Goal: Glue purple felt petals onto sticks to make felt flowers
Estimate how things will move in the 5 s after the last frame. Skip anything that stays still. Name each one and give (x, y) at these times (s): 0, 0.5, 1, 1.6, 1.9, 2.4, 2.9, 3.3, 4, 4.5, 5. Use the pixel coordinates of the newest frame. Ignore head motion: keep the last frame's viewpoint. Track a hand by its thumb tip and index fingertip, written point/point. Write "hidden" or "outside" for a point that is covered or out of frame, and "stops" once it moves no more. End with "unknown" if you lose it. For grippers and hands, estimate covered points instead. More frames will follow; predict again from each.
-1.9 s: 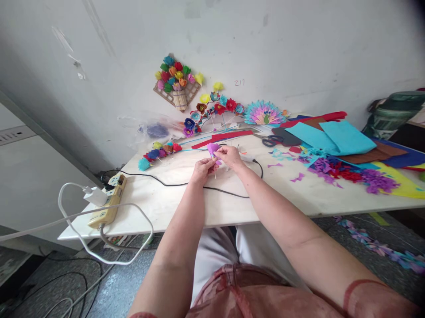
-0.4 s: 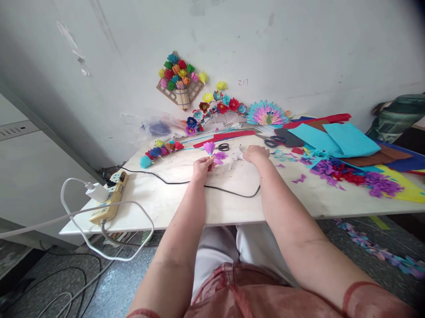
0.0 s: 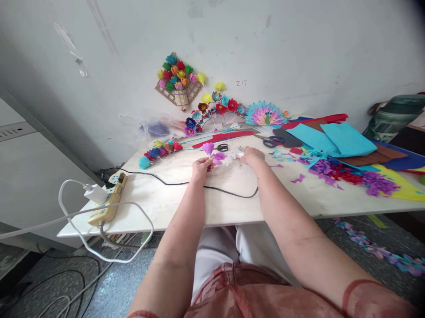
white hot glue gun: (239, 155) (237, 138) (235, 140) (232, 141) (231, 141) (230, 142) (230, 141) (232, 139) (232, 141) (233, 139) (239, 135)
right hand: (242, 159)/(244, 153) (236, 149)/(239, 150) (234, 152)/(238, 154) (232, 152)/(238, 153) (233, 154)/(238, 155) (232, 154)/(238, 155) (231, 153)/(238, 154) (231, 151)/(237, 152) (230, 154)/(235, 156) (230, 153)/(237, 154) (233, 147)/(239, 150)

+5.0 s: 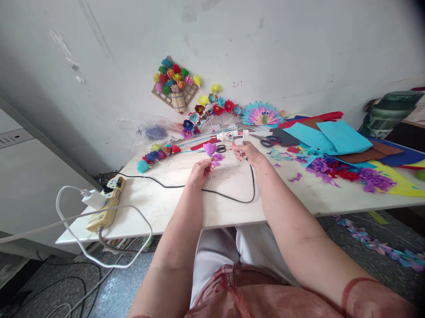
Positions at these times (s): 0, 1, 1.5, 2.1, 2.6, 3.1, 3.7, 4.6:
white hot glue gun: (234, 136) (230, 141) (228, 142) (228, 142) (229, 140) (228, 141) (227, 143) (225, 143)
right hand: (230, 148)/(236, 151) (228, 153)/(234, 155) (228, 154)/(235, 156) (228, 154)/(234, 155) (228, 152)/(234, 153) (228, 153)/(235, 155) (227, 155)/(235, 156) (224, 155)/(230, 156)

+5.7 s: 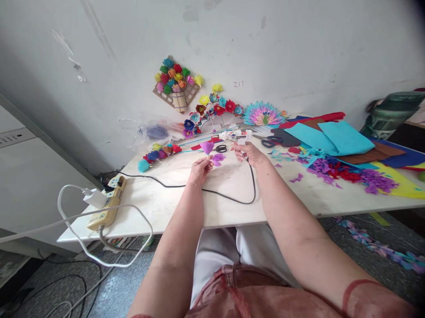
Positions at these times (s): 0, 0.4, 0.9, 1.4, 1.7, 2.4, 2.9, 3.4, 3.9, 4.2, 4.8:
white hot glue gun: (238, 135) (240, 133) (238, 134) (239, 134) (237, 138) (230, 144) (227, 146) (227, 145) (225, 147) stops
right hand: (232, 147)/(233, 150) (234, 142)/(234, 145) (231, 143)/(231, 147) (232, 146)/(233, 148) (232, 150)/(234, 153) (228, 157)/(232, 158) (226, 159)/(230, 159) (225, 158)/(231, 158) (222, 160)/(229, 159) (220, 161)/(222, 159) (219, 159)/(220, 154)

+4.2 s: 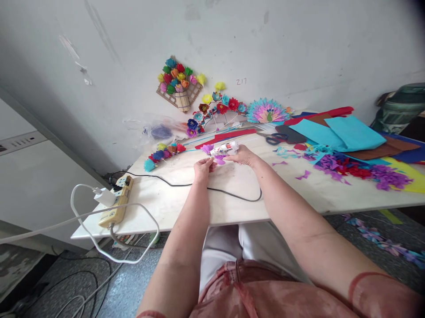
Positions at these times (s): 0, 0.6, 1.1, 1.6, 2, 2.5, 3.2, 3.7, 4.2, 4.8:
white hot glue gun: (226, 148) (226, 147) (233, 140) (235, 142) (234, 143) (231, 145) (230, 145) (231, 144) (230, 146) (236, 138)
right hand: (224, 159)/(226, 157) (224, 157)/(224, 152) (228, 149)/(234, 150) (228, 154)/(235, 156) (227, 155)/(235, 156) (227, 157)/(235, 156) (227, 158)/(234, 157) (227, 155)/(234, 155) (227, 158)/(233, 157) (232, 148)/(235, 150)

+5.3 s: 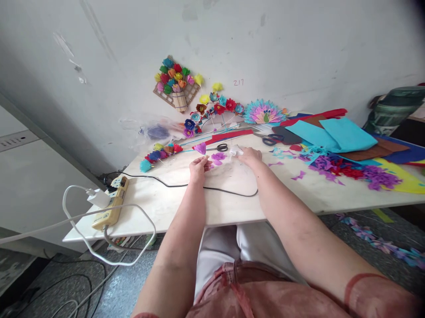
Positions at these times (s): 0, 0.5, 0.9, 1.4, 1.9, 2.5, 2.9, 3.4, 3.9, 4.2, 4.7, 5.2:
purple felt flower on a stick: (201, 148) (195, 148) (197, 148) (195, 148) (194, 148) (193, 148) (205, 147) (203, 148) (204, 149) (204, 148) (208, 149) (214, 152)
white hot glue gun: (236, 153) (227, 162) stops
purple felt petal: hidden hidden hidden hidden (214, 159) (215, 158) (215, 158) (218, 156) (215, 158) (214, 156) (217, 152) (217, 151)
left hand: (209, 155)/(209, 158) (204, 154)/(204, 157) (205, 153)/(205, 157) (203, 153)/(204, 157) (202, 153)/(202, 157) (203, 153)/(204, 155) (212, 155)/(212, 158) (211, 155)/(210, 158) (212, 156)/(210, 158) (212, 155)/(211, 158) (215, 157)/(215, 160) (218, 160)/(218, 163)
right hand: (240, 157)/(240, 153) (233, 152)/(233, 149) (217, 164)/(215, 163) (215, 164)/(214, 166) (214, 163)/(214, 167) (217, 157)/(215, 158) (218, 156)/(216, 157) (220, 158)/(215, 155) (218, 156)/(217, 157) (216, 157)/(216, 157) (218, 152)/(219, 151) (218, 153)/(220, 154)

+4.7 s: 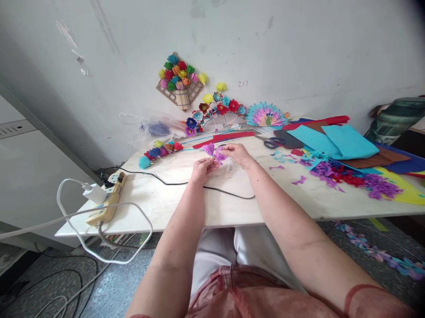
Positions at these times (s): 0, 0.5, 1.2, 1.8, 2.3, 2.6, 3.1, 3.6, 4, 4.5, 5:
right hand: (219, 152)/(220, 151) (219, 153)/(221, 154) (219, 152)/(221, 152) (218, 152)/(222, 147) (223, 146)/(224, 150) (223, 146)/(222, 152) (221, 148)/(220, 151) (220, 149)/(218, 149) (222, 149)/(218, 148) (224, 147)/(220, 146) (227, 144)/(225, 142)

